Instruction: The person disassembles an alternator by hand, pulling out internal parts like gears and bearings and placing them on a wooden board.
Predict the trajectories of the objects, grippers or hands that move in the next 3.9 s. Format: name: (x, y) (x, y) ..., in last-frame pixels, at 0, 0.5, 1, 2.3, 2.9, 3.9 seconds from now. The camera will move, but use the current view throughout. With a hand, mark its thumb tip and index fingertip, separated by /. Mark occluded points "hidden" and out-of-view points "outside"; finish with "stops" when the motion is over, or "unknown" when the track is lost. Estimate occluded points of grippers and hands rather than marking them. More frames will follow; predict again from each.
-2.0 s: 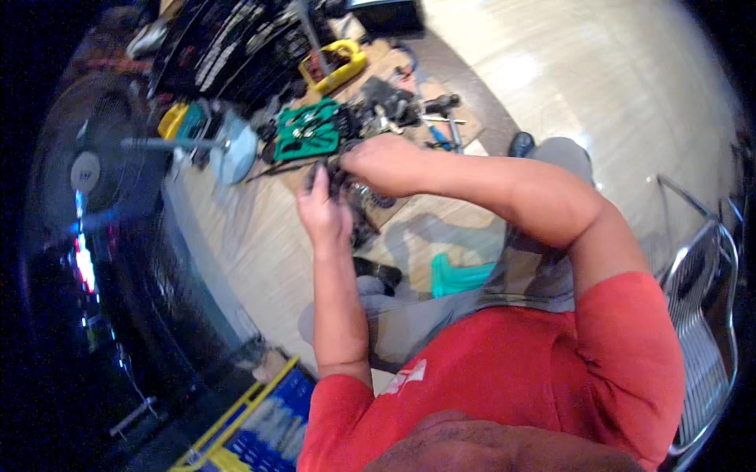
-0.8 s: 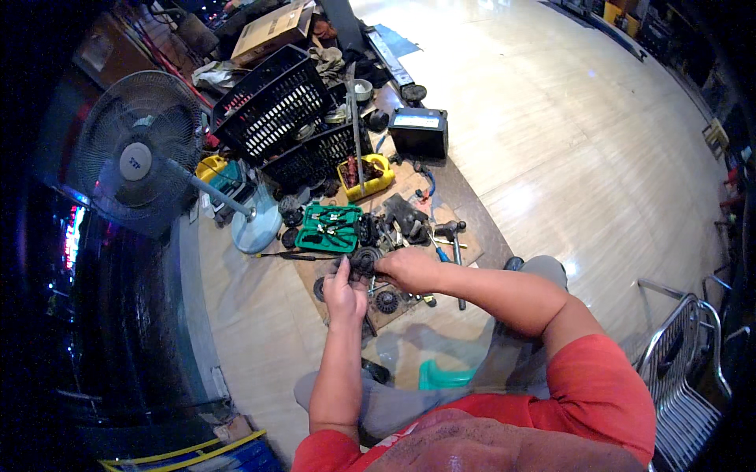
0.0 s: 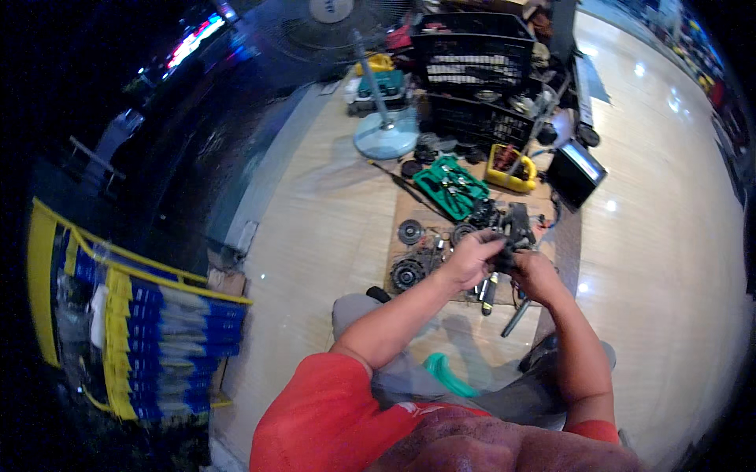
small dark metal part with thin wire: (508, 248) (510, 265) hidden (495, 250) (497, 252) (496, 246)
left hand: (502, 239)/(508, 238) (509, 279)/(505, 276) (504, 265)/(499, 265) (475, 224)/(482, 220) (485, 232)/(493, 231) (484, 231)/(491, 229)
right hand: (512, 272)/(512, 268) (522, 269)/(520, 266) (519, 259)/(525, 257) (493, 266)/(500, 261) (503, 268)/(506, 264) (495, 262)/(499, 261)

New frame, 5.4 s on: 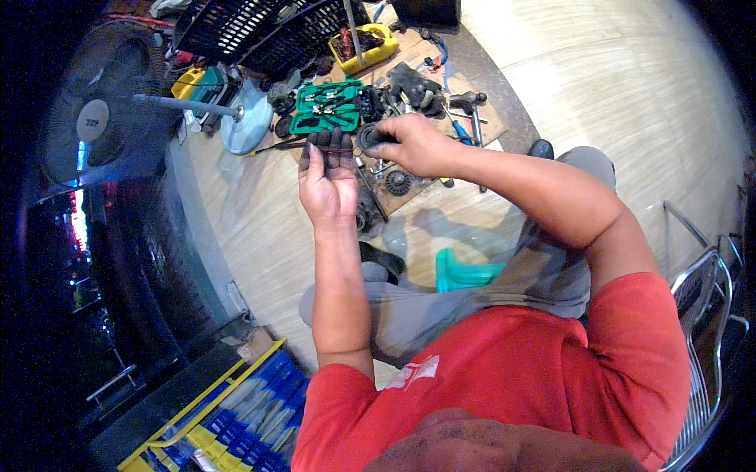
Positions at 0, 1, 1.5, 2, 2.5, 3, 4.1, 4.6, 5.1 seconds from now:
small dark metal part with thin wire: (369, 139) (380, 146) (353, 141) (361, 148) (369, 154) (377, 161) (360, 142) (368, 156) (367, 133)
left hand: (311, 148)/(317, 136) (382, 157)/(381, 155) (325, 145)/(332, 132) (295, 154)/(307, 142) (332, 156)/(341, 155) (377, 168)/(382, 164) (335, 142)/(344, 132) (317, 147)/(326, 138) (351, 142)/(357, 134)
right hand: (372, 154)/(372, 142) (391, 148)/(395, 137) (375, 161)/(372, 148) (376, 161)/(377, 154) (388, 151)/(389, 145) (389, 154)/(389, 148) (382, 163)/(383, 154) (379, 165)/(384, 155) (372, 136)/(386, 137)

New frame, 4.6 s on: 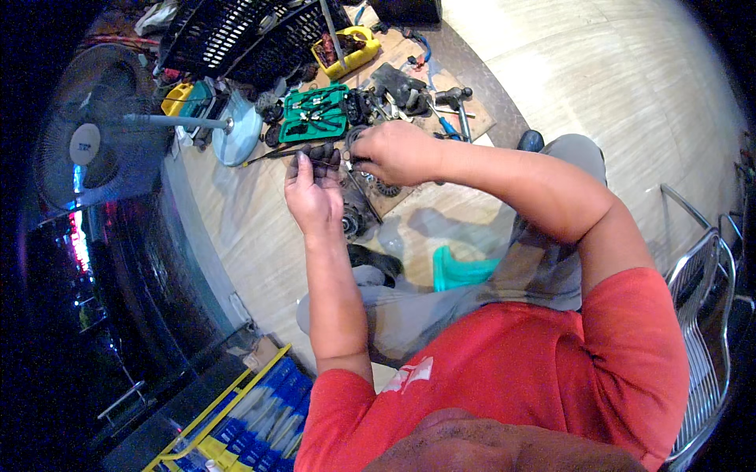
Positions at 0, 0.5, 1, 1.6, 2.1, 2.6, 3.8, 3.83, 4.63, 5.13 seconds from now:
small dark metal part with thin wire: (351, 162) (348, 139) (357, 145) (351, 157) (353, 150) (356, 139) (366, 149) (366, 149) (370, 155) (364, 153)
left hand: (301, 156)/(309, 146) (334, 149)/(339, 140) (368, 159)/(370, 150) (364, 163)/(345, 147) (366, 163)/(345, 151) (372, 158)/(360, 148) (377, 159)/(380, 152) (378, 159)/(381, 152) (379, 168)/(379, 161) (375, 167)/(375, 160)
right hand: (362, 169)/(367, 159) (353, 141)/(368, 141) (367, 148)/(366, 137) (362, 158)/(360, 147) (361, 139)/(358, 130) (364, 134)/(361, 129) (362, 141)/(365, 135) (363, 141)/(366, 135) (367, 150)/(370, 149) (361, 146)/(368, 151)

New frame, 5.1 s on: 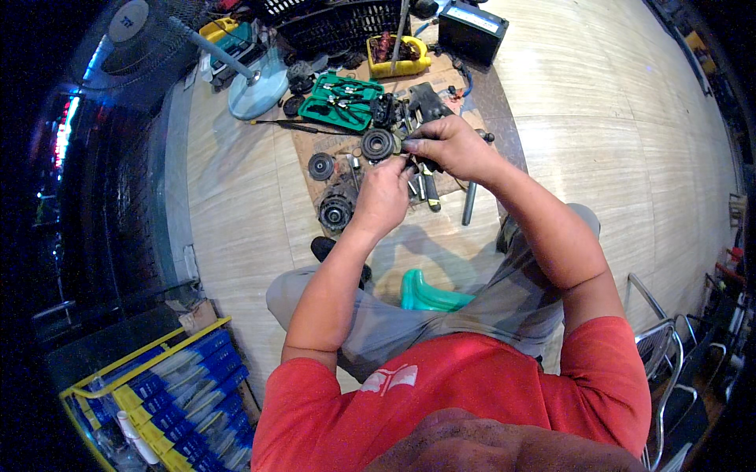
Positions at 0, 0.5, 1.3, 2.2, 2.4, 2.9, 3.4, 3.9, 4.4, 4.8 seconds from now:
left hand: (409, 170)/(409, 164) (410, 165)/(411, 157) (397, 160)/(394, 154) (390, 152)/(397, 149) (387, 148)/(394, 148) (391, 151)/(395, 155) (385, 150)/(386, 150) (395, 153)/(396, 153) (392, 154)/(388, 154) (409, 177)/(406, 173)
right hand: (408, 146)/(410, 153) (409, 146)/(411, 147) (406, 155)/(404, 145) (408, 154)/(399, 146) (408, 153)/(401, 145) (407, 157)/(405, 149) (411, 162)/(414, 153) (421, 153)/(422, 147) (417, 164)/(425, 161) (425, 168)/(430, 162)

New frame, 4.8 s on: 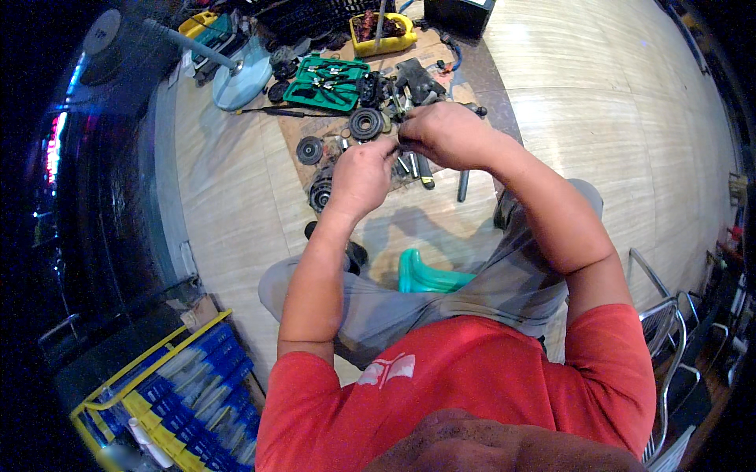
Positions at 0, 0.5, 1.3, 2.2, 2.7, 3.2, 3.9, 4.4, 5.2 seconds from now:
small dark metal part with thin wire: (399, 142) (389, 126) (398, 129) (392, 134) (383, 134) (392, 140) (379, 132) (389, 132) (386, 123)
left hand: (396, 156)/(393, 151) (381, 135)/(383, 132) (397, 154)/(395, 148) (385, 147)/(389, 140) (368, 131)/(369, 125) (380, 159)/(385, 153) (366, 133)/(368, 126) (371, 149)/(379, 146) (371, 127)/(369, 124)
right hand: (412, 145)/(417, 139) (403, 129)/(405, 121) (407, 127)/(412, 117) (402, 135)/(403, 128) (397, 144)/(402, 134) (404, 144)/(405, 135) (392, 137)/(395, 132) (397, 135)/(404, 128) (394, 127)/(399, 128)

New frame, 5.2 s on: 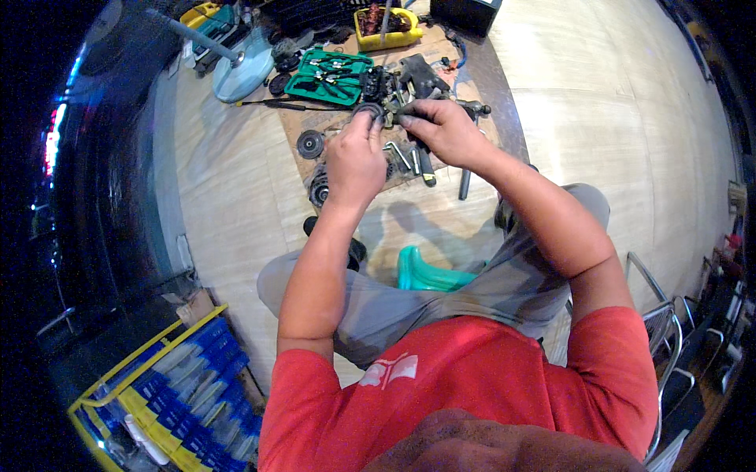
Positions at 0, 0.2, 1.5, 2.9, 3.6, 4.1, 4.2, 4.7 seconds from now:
small dark metal part with thin wire: (393, 119) (396, 123) (410, 125) stops
left hand: (378, 122)/(376, 119) (393, 133)/(388, 132) (407, 138)/(418, 134) (416, 144)/(430, 137) (412, 141)/(407, 144) (414, 134)/(426, 137) (413, 134)/(423, 139) (414, 138)/(414, 144)
right hand: (401, 123)/(405, 124) (403, 126)/(406, 122) (410, 116)/(409, 117) (416, 116)/(413, 116) (414, 118)/(416, 116) (416, 113)/(413, 119) (415, 116)/(415, 118) (416, 117)/(420, 122)

